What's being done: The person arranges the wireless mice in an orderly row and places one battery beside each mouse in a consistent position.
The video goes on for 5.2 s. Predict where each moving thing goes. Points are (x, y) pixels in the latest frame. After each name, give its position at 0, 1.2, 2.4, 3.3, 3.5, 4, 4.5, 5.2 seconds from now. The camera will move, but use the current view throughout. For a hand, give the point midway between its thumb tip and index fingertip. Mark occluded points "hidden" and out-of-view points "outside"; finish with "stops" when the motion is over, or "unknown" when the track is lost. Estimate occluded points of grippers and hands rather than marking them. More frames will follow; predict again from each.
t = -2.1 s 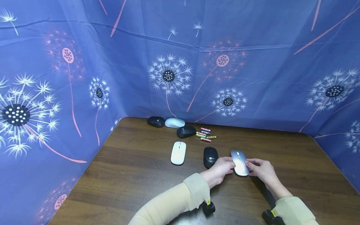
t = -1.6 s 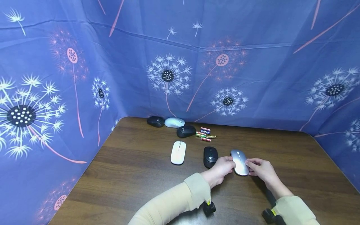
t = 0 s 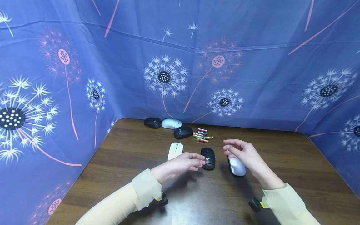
left hand: (207, 162) (166, 137) (148, 121) (150, 119) (151, 119) (151, 121) (150, 124) (148, 131)
right hand: (230, 144) (194, 131) (170, 131) stops

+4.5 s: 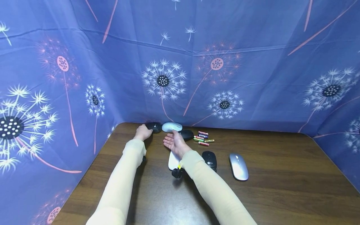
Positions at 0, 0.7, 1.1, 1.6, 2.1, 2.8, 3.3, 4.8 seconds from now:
black wireless mouse with white logo: (154, 128) (154, 131) (156, 129) (158, 128) (159, 131) (158, 135) (160, 134) (177, 125)
left hand: (150, 128) (149, 135) (156, 123) (161, 127) (163, 130) (163, 133) (165, 132) (172, 125)
right hand: (173, 134) (171, 133) (169, 132) (170, 132) (170, 133) (168, 135) (167, 134) (185, 126)

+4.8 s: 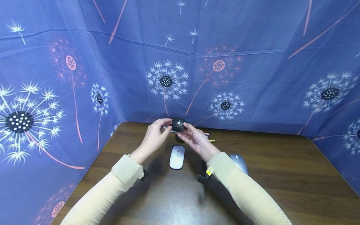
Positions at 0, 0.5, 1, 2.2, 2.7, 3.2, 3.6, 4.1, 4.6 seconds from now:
black wireless mouse with white logo: (179, 124) (179, 131) (182, 135) (178, 162) (175, 172) (174, 180) (173, 185) stops
left hand: (174, 124) (176, 136) (179, 139) (175, 162) (172, 168) (171, 176) (171, 181) stops
right hand: (186, 125) (190, 134) (191, 140) (189, 161) (186, 172) (185, 181) (184, 187) (183, 189) (183, 189)

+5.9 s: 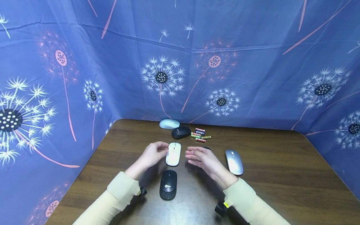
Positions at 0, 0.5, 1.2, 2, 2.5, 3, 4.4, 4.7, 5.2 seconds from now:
black wireless mouse with white logo: (181, 133) (181, 133) (181, 133) (183, 132) (182, 133) (181, 133) (190, 125) (194, 127) (199, 134)
left hand: (171, 150) (176, 131) (177, 127) (180, 129) (180, 128) (179, 130) (188, 123) (192, 125) (195, 133)
right hand: (193, 151) (197, 137) (192, 136) (192, 136) (192, 136) (192, 136) (202, 126) (206, 127) (212, 134)

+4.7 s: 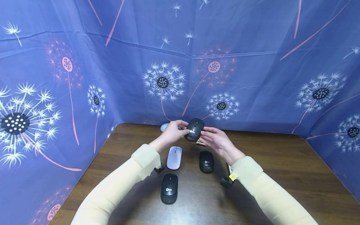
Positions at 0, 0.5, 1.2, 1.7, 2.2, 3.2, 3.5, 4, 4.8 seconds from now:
black wireless mouse with white logo: (194, 130) (199, 137) (206, 156) (210, 168) (211, 183) (209, 192) stops
left hand: (192, 128) (196, 137) (200, 157) (204, 172) (205, 187) (205, 195) stops
right hand: (206, 131) (212, 137) (219, 154) (222, 168) (223, 182) (221, 190) (221, 190) (221, 191) (222, 188)

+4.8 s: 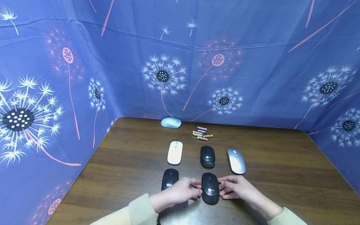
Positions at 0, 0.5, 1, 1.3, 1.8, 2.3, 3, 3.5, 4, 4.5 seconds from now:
left hand: (205, 191) (199, 177) (185, 156) (178, 146) (168, 133) (165, 128) (163, 124) stops
right hand: (224, 185) (224, 180) (219, 162) (212, 149) (207, 132) (201, 126) (193, 126) (190, 123) stops

